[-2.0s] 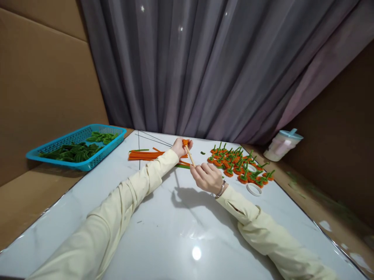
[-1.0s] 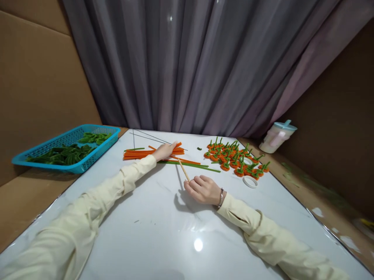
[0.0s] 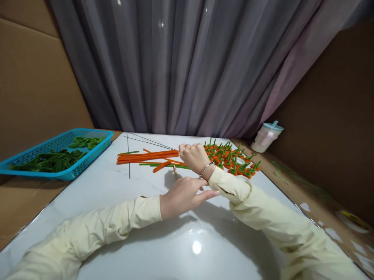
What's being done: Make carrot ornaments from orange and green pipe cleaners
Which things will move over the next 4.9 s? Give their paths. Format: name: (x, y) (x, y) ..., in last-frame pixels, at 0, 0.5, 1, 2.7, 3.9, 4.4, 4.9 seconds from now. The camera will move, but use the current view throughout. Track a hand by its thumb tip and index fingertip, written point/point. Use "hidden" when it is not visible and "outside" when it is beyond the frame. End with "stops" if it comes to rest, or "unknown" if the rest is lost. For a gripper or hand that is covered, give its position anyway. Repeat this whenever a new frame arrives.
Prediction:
coiled orange pipe cleaner: (162, 166) (162, 166) (162, 166) (162, 166) (162, 153) (158, 184) (158, 183)
green pipe cleaner: (172, 166) (172, 166) (172, 166) hidden (177, 156) (186, 168) (192, 166)
green pipe cleaner: hidden hidden hidden hidden (177, 155) (188, 167) (194, 162)
left hand: (218, 192)/(209, 197) (192, 155)/(189, 159) (183, 144)/(183, 148) unknown
right hand: (187, 150)/(185, 148) (180, 139)/(180, 141) (196, 104)/(189, 107) (183, 102)/(158, 106) (190, 158)/(187, 155) (212, 172)/(203, 169) (220, 170)/(215, 165)

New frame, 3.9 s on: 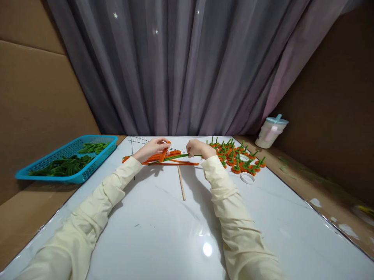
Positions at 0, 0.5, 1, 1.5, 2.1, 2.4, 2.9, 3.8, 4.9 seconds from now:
coiled orange pipe cleaner: (164, 154) (161, 184) (161, 183) (162, 181) (160, 178) (161, 178) (157, 180) (162, 180) (172, 176)
green pipe cleaner: (178, 156) (188, 168) (194, 166) (187, 173) (187, 166) (191, 167) (198, 171) (203, 173) (207, 171)
green pipe cleaner: (178, 156) (189, 166) (194, 161) (198, 163) (193, 163) (192, 164) stops
left hand: (172, 144)/(170, 146) (173, 173)/(172, 178) (171, 173)/(169, 180) (172, 168)/(167, 174) (172, 168)/(170, 177) (172, 169)/(170, 175) (173, 172)/(170, 174) (175, 165)/(176, 177) (176, 172)/(175, 180)
right hand: (191, 158)/(188, 156) (214, 171)/(205, 168) (222, 168)/(217, 164) (211, 171)/(203, 167) (215, 164)/(206, 157) (210, 167)/(204, 159) (188, 175)/(181, 173) (184, 178)/(177, 175) (189, 175)/(182, 177)

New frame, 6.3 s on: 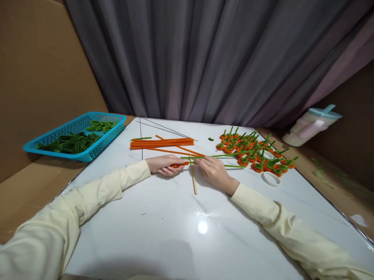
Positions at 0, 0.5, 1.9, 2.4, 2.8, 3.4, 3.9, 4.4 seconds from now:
coiled orange pipe cleaner: (178, 165) (177, 163) (174, 166) (173, 168) (170, 164) (170, 162) (166, 160) (164, 163)
green pipe cleaner: (215, 166) (210, 166) (195, 162) (194, 163) (189, 162) (189, 158) (187, 159) (183, 160)
left hand: (189, 160)/(178, 168) (188, 159)/(177, 167) (188, 157)/(184, 170) (189, 162)/(182, 167) (185, 158)/(181, 161) (185, 155)/(180, 162) (183, 152)/(174, 160) (185, 156)/(177, 158)
right hand: (199, 163)/(195, 163) (201, 165)/(194, 164) (199, 166)/(192, 164) (199, 166)/(193, 164) (197, 171)/(190, 168) (198, 167)/(193, 165) (201, 166)/(189, 164) (187, 180)/(180, 175)

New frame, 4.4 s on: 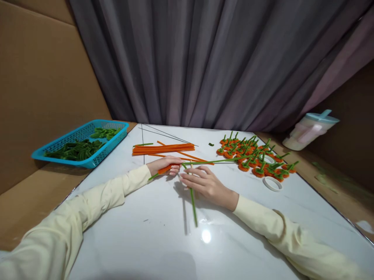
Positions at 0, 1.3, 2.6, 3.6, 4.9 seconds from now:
coiled orange pipe cleaner: (165, 169) (168, 173) (170, 170) (176, 165) (188, 162)
green pipe cleaner: (184, 166) (189, 166) (190, 162) (189, 158) (200, 151)
left hand: (186, 162)/(178, 164) (191, 162)/(177, 165) (178, 155)/(168, 162) (178, 152)/(172, 158) (190, 153)/(186, 160)
right hand: (188, 185)/(181, 181) (179, 193)/(186, 194) (183, 184)/(189, 188) (185, 180)/(190, 185) (191, 172)/(193, 173)

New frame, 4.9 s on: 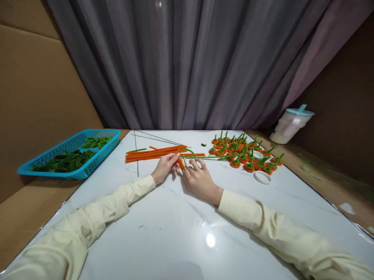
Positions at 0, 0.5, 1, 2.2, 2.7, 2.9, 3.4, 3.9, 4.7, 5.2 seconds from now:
coiled orange pipe cleaner: (181, 163) (178, 160) (181, 161) (178, 160) (180, 163) (179, 162) (181, 159) (180, 160) (181, 155) (182, 162)
green pipe cleaner: (191, 152) (188, 148) (189, 150) (186, 148) (187, 151) (186, 152) (189, 150) (190, 152) (186, 157) (189, 161)
left hand: (181, 154)/(178, 161) (178, 151)/(176, 159) (180, 153)/(179, 160) (178, 151)/(177, 159) (179, 153)/(178, 161) (177, 151)/(178, 158) (181, 154)/(185, 157) (183, 157)/(182, 159) (184, 156)/(183, 157) (188, 160)/(183, 169)
right hand: (185, 173)/(187, 174) (187, 168)/(185, 166) (189, 168)/(185, 168) (189, 166)/(184, 164) (187, 167)/(185, 169) (186, 166)/(184, 166) (186, 168)/(184, 170) (184, 169)/(182, 171) (185, 165)/(184, 162) (186, 168)/(185, 168)

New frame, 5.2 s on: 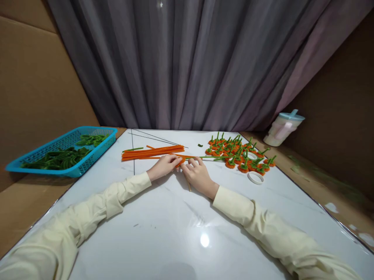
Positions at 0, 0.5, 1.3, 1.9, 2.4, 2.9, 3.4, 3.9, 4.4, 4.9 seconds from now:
wooden stick: (188, 184) (188, 184) (188, 184) (188, 184) (188, 184) (188, 184) (188, 184) (188, 184) (188, 184) (161, 174)
coiled orange pipe cleaner: (179, 162) (179, 164) (163, 155) (162, 151) (152, 143) (149, 141) (169, 158) (181, 164) (179, 181) (178, 184)
green pipe cleaner: (186, 160) (183, 161) (176, 160) (173, 154) (168, 151) (166, 151) (174, 178) (174, 168) (187, 186) (187, 189)
left hand: (184, 160)/(179, 169) (181, 166)/(176, 169) (163, 160)/(166, 156) (162, 145)/(165, 145) (153, 138)/(156, 140) (148, 135)/(150, 138) (169, 152)/(170, 157) (174, 161)/(181, 162) (174, 182)/(174, 175) (173, 185)/(175, 179)
right hand: (183, 168)/(181, 167) (184, 171)/(182, 172) (187, 166)/(187, 171) (187, 168)/(188, 172) (188, 169)/(188, 172) (188, 169)/(188, 173) (179, 169)/(181, 158) (189, 166)/(181, 164) (190, 187)/(181, 179) (183, 189)/(177, 186)

